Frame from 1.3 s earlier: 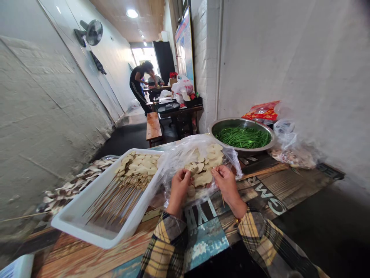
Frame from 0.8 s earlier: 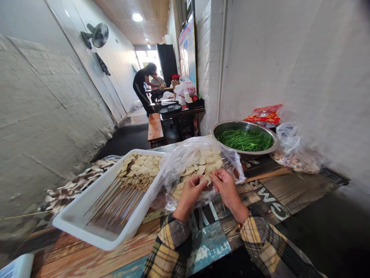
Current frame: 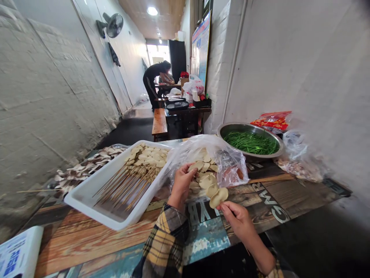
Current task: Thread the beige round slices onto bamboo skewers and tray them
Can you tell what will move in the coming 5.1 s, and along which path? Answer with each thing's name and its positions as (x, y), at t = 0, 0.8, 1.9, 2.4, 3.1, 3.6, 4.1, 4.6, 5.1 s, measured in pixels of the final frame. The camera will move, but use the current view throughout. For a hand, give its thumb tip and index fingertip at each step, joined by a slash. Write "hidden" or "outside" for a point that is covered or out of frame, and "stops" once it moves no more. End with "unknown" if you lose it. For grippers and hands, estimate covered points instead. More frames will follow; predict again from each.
beige round slice: (193, 168) (198, 169) (199, 169) (197, 168) (198, 171) (199, 170) (200, 170) (202, 172) (203, 172)
left hand: (199, 168)/(198, 166) (202, 170)/(201, 169) (204, 172)/(203, 172) (203, 170)/(201, 169) (204, 172)/(201, 173) stops

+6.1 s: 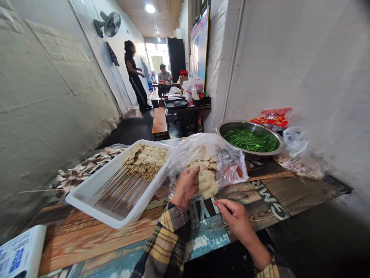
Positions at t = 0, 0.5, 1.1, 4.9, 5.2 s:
bamboo skewer loaded with beige slices: (212, 192) (213, 192) (220, 189) (133, 179) (136, 181)
beige round slice: (201, 169) (202, 169) (208, 167) hidden hidden
left hand: (202, 166)/(204, 170) (202, 166)/(204, 168) (211, 176)/(209, 181) unknown
right hand: (218, 204)/(214, 206) (219, 202)/(215, 206) (223, 200)/(218, 199) (109, 179)/(113, 179) (168, 150)/(164, 149)

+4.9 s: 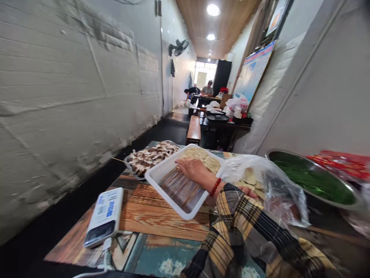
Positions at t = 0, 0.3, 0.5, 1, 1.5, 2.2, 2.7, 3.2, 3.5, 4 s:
bamboo skewer loaded with beige slices: (194, 174) (202, 176) stops
bundle of bare bamboo skewers: (332, 234) (332, 234) (332, 234) (332, 234) (347, 230) (310, 225) (316, 225) (345, 240) (354, 237) (354, 237)
single bamboo skewer: hidden hidden hidden hidden hidden hidden hidden hidden (312, 217) (313, 196)
right hand: (177, 167)/(176, 168) (237, 160)/(230, 158) (271, 175)/(262, 173) (326, 224)/(315, 221) (319, 229)/(311, 226) (272, 204)/(269, 205) (273, 208)/(271, 211) (296, 217)/(290, 218) (313, 222)/(302, 212) (303, 191)/(291, 186)

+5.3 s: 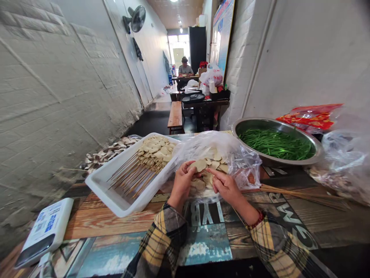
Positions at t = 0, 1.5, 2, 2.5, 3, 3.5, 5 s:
single bamboo skewer: (224, 188) (220, 193) (221, 192) (221, 191) (217, 191) stops
right hand: (213, 180)/(204, 171) (206, 181)/(199, 174) (206, 181)/(199, 174) (209, 179)/(202, 176) (208, 181)/(204, 182) (208, 181)/(205, 184) (207, 181)/(199, 175)

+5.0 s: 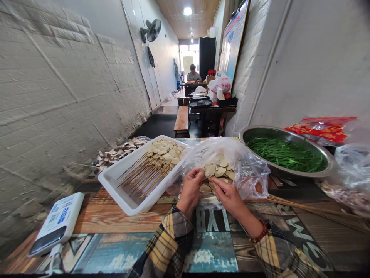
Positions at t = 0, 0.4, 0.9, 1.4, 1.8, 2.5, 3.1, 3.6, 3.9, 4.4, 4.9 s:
single bamboo skewer: (224, 195) (224, 195) (224, 195) (224, 195) (224, 196) (224, 197) (226, 199) (222, 200) (222, 200) (227, 202) (237, 200)
beige round slice: (210, 170) (210, 170) (209, 170) (210, 170) (210, 171) (210, 171) (211, 172) (206, 168) (207, 169) (214, 174) (221, 184)
left hand: (206, 172)/(205, 172) (207, 172)/(206, 171) (206, 172)/(204, 172) (207, 172)/(203, 172) (207, 173)/(204, 174) (208, 173)/(205, 174) (211, 173)/(213, 173) (203, 168)/(205, 172) (206, 169)/(208, 172) (214, 174)/(214, 180) (205, 172)/(207, 173)
right hand: (214, 185)/(206, 179) (214, 185)/(207, 180) (214, 185)/(207, 181) (214, 185)/(208, 183) (214, 185)/(208, 183) (214, 184)/(210, 185) (214, 182)/(213, 188) (212, 187)/(210, 192) (213, 186)/(211, 191) (215, 183)/(213, 190) (227, 174)/(223, 177)

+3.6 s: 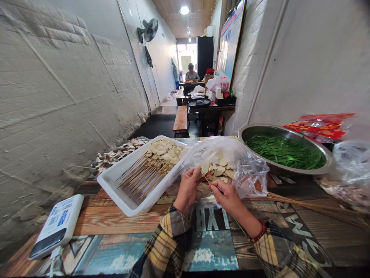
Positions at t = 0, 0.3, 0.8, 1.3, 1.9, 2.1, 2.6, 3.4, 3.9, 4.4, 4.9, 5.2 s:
single bamboo skewer: (221, 199) (222, 199) (226, 201) (237, 199) (239, 197) (239, 197) (238, 197) (228, 202) stops
beige round slice: (205, 168) (206, 168) (213, 174) (221, 183) (222, 183) (223, 183) (223, 182) (206, 183) (207, 182) (210, 180) stops
beige round slice: hidden hidden hidden hidden hidden hidden (208, 172) (198, 165) (197, 163) (200, 165) stops
left hand: (203, 168)/(204, 171) (205, 169)/(207, 172) (213, 173)/(213, 179) (204, 172)/(206, 173) (209, 181)/(213, 177) (220, 190)/(222, 186) (211, 173)/(212, 175) (196, 165)/(193, 164) (195, 165)/(192, 164) (198, 166)/(197, 165) (201, 167)/(199, 166) (201, 167)/(198, 167)
right hand: (211, 186)/(210, 191) (213, 186)/(210, 191) (214, 182)/(213, 189) (226, 173)/(223, 176) (230, 170)/(227, 175) (229, 171)/(226, 176) (228, 171)/(225, 175) (214, 188)/(212, 193) (214, 188)/(212, 193) stops

